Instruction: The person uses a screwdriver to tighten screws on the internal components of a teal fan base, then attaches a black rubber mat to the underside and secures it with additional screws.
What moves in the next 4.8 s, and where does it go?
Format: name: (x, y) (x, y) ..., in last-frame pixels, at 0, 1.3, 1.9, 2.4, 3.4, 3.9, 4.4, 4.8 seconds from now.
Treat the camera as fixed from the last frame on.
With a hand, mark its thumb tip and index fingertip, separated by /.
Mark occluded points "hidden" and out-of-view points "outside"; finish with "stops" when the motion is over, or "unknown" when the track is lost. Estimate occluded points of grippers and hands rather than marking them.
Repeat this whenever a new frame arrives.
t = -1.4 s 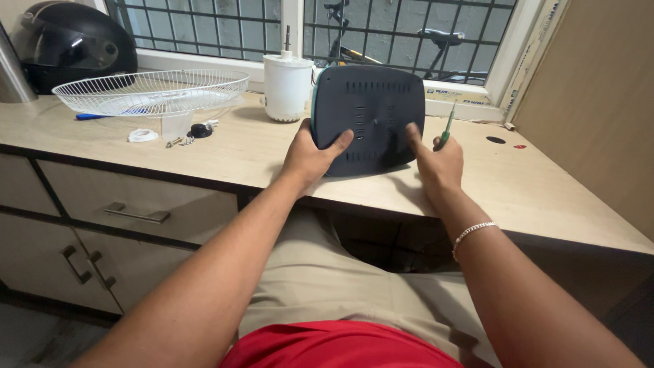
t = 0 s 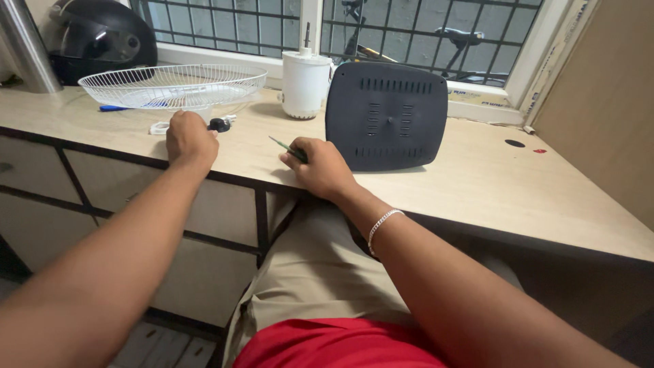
green screwdriver: (291, 151) (384, 120) (385, 142) (374, 145) (368, 145) (362, 148) stops
small silver screw: hidden hidden (328, 137) (348, 141) hidden hidden hidden hidden
left hand: (214, 133)/(204, 131) (294, 117)/(301, 121) (343, 137)/(336, 135) (347, 144)/(343, 139) (337, 129)/(338, 130) (342, 138)/(341, 139) (345, 142)/(341, 142) (346, 144)/(339, 145)
right hand: (282, 156)/(293, 158) (376, 119)/(368, 148) (360, 147)/(358, 140) (353, 155)/(348, 145) (344, 158)/(352, 160) (342, 162)/(352, 160) (341, 160)/(354, 159) (343, 163)/(357, 162)

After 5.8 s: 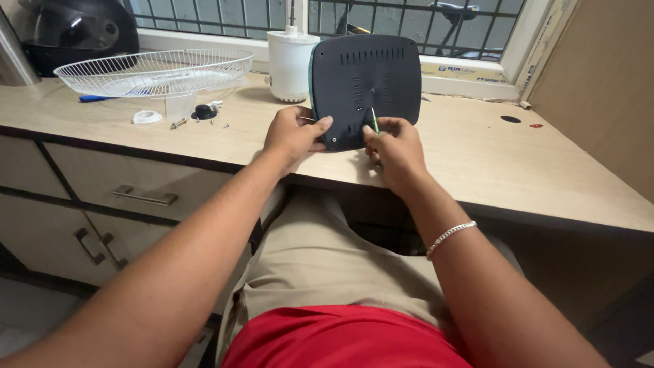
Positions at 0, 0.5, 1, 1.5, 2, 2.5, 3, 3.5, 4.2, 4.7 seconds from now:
green screwdriver: (376, 127) (377, 118) (353, 138) (362, 144) stops
left hand: (329, 119)/(323, 119) (333, 127)/(323, 119) (331, 128)/(324, 120) (332, 127)/(324, 120) (334, 128)/(325, 121) (329, 137)/(324, 122) stops
right hand: (363, 127)/(374, 121) (354, 131)/(373, 129) (356, 130)/(358, 136) (353, 144)/(356, 141) (352, 145)/(357, 138) (346, 139)/(359, 142) (353, 140)/(363, 138) (351, 144)/(361, 141) (350, 142)/(358, 137) (347, 145)/(369, 138)

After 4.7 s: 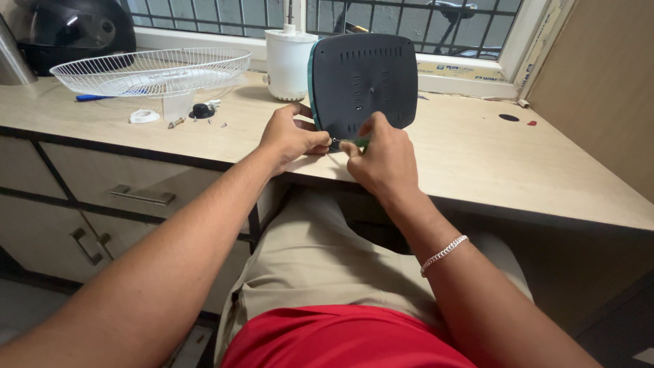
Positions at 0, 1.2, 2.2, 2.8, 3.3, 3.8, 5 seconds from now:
left hand: (327, 137)/(318, 121) (329, 140)/(324, 127) (329, 141)/(328, 134) (331, 111)/(327, 127) (321, 102)/(323, 129) stops
right hand: (343, 144)/(365, 136) (348, 141)/(354, 136) (346, 135)/(359, 141) (346, 142)/(355, 139) (348, 131)/(358, 142) (348, 143)/(360, 138) (355, 151)/(358, 146)

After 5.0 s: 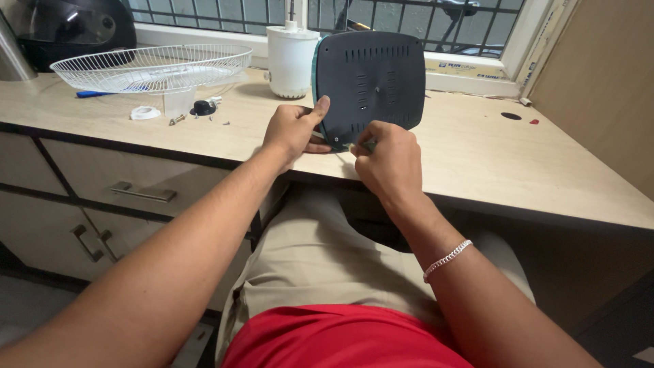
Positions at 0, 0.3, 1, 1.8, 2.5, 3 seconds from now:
green screwdriver: (361, 146) (361, 144) (357, 143) (356, 144) (356, 146) (386, 122)
left hand: (327, 97)/(327, 126) (327, 97)/(327, 125) (326, 98)/(334, 116) (326, 99)/(331, 117) (325, 99)/(331, 117) (309, 96)/(312, 114)
right hand: (357, 148)/(360, 143) (350, 141)/(362, 140) (347, 138)/(357, 144) (350, 147)/(357, 147) (348, 141)/(357, 162) (382, 119)/(389, 132)

